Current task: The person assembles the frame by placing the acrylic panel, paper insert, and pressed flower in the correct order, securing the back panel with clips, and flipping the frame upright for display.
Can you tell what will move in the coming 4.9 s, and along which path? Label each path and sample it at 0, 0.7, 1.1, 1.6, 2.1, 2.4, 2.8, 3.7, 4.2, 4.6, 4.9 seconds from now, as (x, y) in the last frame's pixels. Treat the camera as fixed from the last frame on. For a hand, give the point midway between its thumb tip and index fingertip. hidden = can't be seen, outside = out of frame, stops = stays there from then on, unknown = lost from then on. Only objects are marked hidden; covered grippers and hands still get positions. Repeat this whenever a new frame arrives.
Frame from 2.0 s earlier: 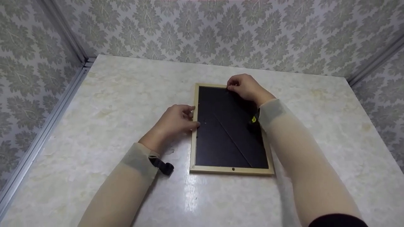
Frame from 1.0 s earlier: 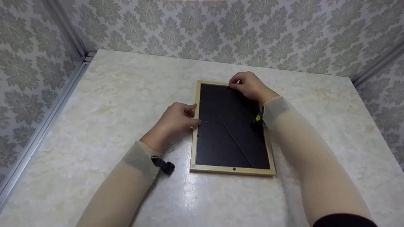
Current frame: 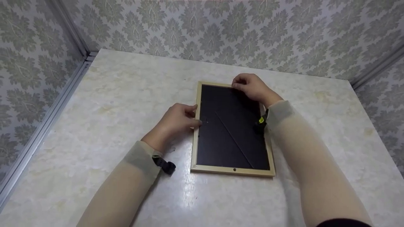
wooden picture frame with black kickstand: (232, 127) (232, 127) (232, 127) (231, 128) (234, 124) (240, 108) (239, 102) (231, 81) (230, 72) stops
left hand: (197, 113) (196, 112) (196, 113) (199, 127) (200, 115) (201, 103) (199, 102) (188, 86) (185, 83) stops
right hand: (229, 85) (254, 109) (242, 129) (238, 135) (241, 130) (246, 123) (257, 122) (259, 123) (254, 130) (249, 136) (246, 137)

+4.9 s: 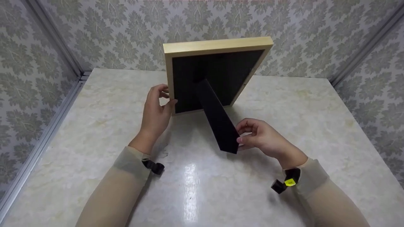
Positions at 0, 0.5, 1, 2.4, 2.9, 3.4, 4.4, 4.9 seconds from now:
wooden picture frame with black kickstand: (213, 78) (215, 84) (217, 88) (219, 88) (228, 86) (236, 91) (236, 99) (237, 99)
left hand: (170, 92) (174, 96) (176, 97) (174, 102) (185, 116) (211, 134) (192, 91) (202, 90)
right hand: (233, 136) (234, 144) (233, 148) (274, 65) (272, 47) (264, 36) (295, 85) (276, 92)

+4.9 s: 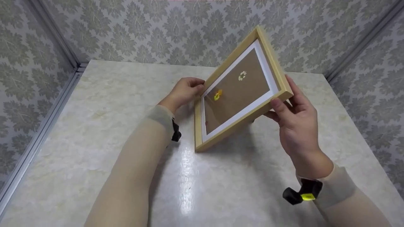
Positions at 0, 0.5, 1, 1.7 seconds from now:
wooden picture frame with black kickstand: (236, 93) (238, 88) (236, 84) (231, 83)
left hand: (201, 84) (190, 90) (182, 99) (185, 114)
right hand: (274, 86) (284, 80) (284, 59) (272, 39)

